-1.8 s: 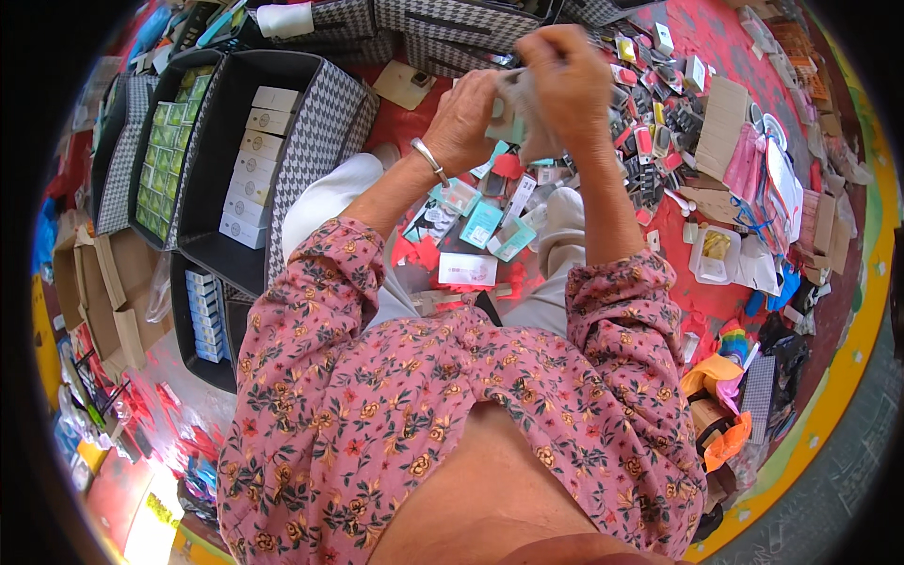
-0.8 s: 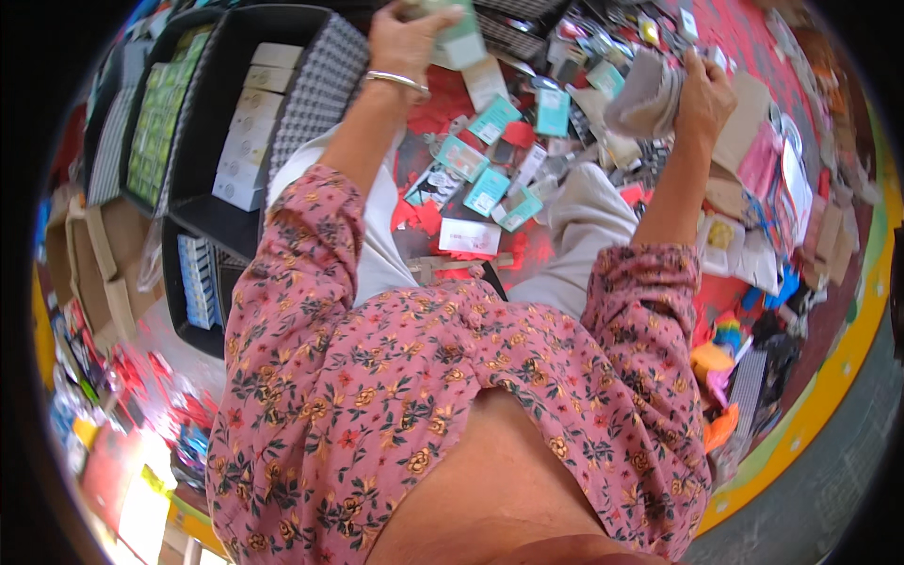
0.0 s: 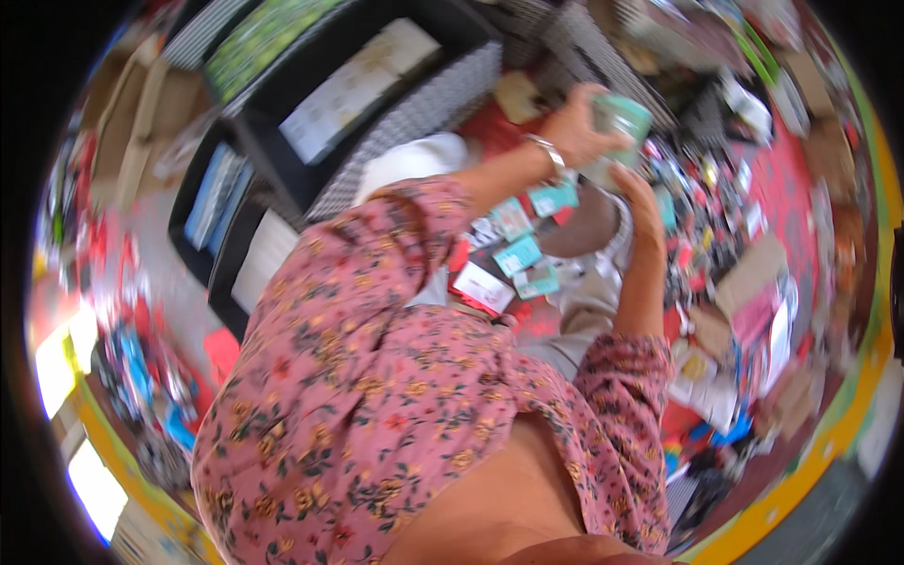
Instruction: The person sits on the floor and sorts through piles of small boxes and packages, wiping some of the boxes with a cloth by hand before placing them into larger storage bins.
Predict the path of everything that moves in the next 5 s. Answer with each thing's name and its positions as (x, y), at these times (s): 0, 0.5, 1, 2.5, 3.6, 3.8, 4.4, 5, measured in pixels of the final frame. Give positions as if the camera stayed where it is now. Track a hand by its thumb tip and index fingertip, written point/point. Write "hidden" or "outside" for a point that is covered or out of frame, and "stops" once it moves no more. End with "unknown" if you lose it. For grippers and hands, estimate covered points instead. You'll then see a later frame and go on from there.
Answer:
grey wiping cloth: (590, 226) (661, 227) (648, 245) (620, 239) (523, 163) (492, 131) (486, 92) (506, 63)
stack of mint-green clear packages: (619, 133) (703, 149) (657, 205) (650, 208) hidden hidden (607, 217) (607, 217)
houndstooth bin with white boxes: (364, 102) (364, 102) (364, 102) (364, 102) (364, 102) (364, 102) (386, 108) (400, 103)
left hand: (627, 147)/(593, 91) (604, 82)/(609, 102) (588, 60)/(616, 71) (615, 194)/(615, 187) (313, 118)/(316, 110) (309, 173)/(294, 195) (318, 146)/(322, 145) (293, 133)/(297, 132)
right hand: (615, 165)/(600, 160) (708, 186)/(688, 168) (664, 199)/(671, 200) (625, 221)/(631, 224) (519, 100)/(528, 130) (475, 78)/(499, 100) (498, 42)/(495, 49) (508, 2)/(499, 13)

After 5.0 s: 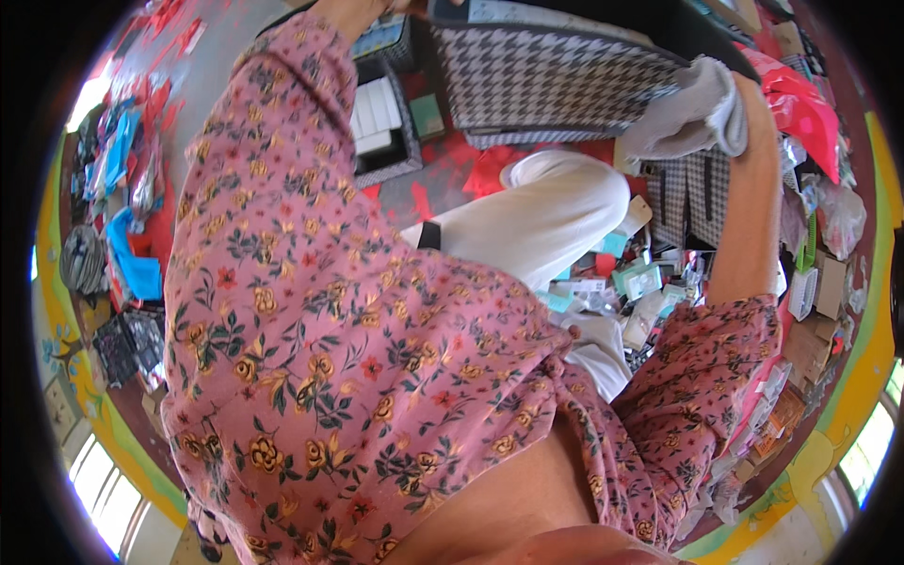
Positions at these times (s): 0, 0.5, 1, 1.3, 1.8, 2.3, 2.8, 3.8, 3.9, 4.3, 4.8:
grey wiping cloth: (692, 116) (691, 134) (697, 149) (709, 165) (711, 322) (688, 349) (677, 342) (697, 339) stops
stack of mint-green clear packages: (638, 280) (638, 280) (638, 280) (638, 280) (638, 280) (638, 280) (652, 280) (659, 259) (663, 261) (667, 273) (667, 273)
houndstooth bin with white boxes: (572, 64) (572, 70) (575, 48) (570, 56) (556, 53) (576, 52) stops
flat teal package: hidden hidden hidden hidden hidden hidden hidden (630, 268) (630, 268) (635, 264) (616, 254)
left hand: (438, 8)/(441, 10) (456, 46)/(459, 46) (447, 47)/(439, 43) (446, 58)/(442, 54) (450, 28)/outside (677, 151)/(685, 147) (667, 232)/(670, 220) (667, 236)/(672, 224) (666, 234)/(672, 222) (656, 236)/(661, 224) (601, 244)/(611, 235)
right hand: (718, 71)/(704, 71) (674, 101)/(664, 106) (645, 106)/(639, 116) (640, 101)/(640, 124) (722, 287)/(707, 272) (703, 347)/(700, 340) (639, 275)/(636, 296) (592, 234)/(611, 248) (591, 227)/(609, 243) (624, 251)/(629, 273) (596, 264)/(615, 272)

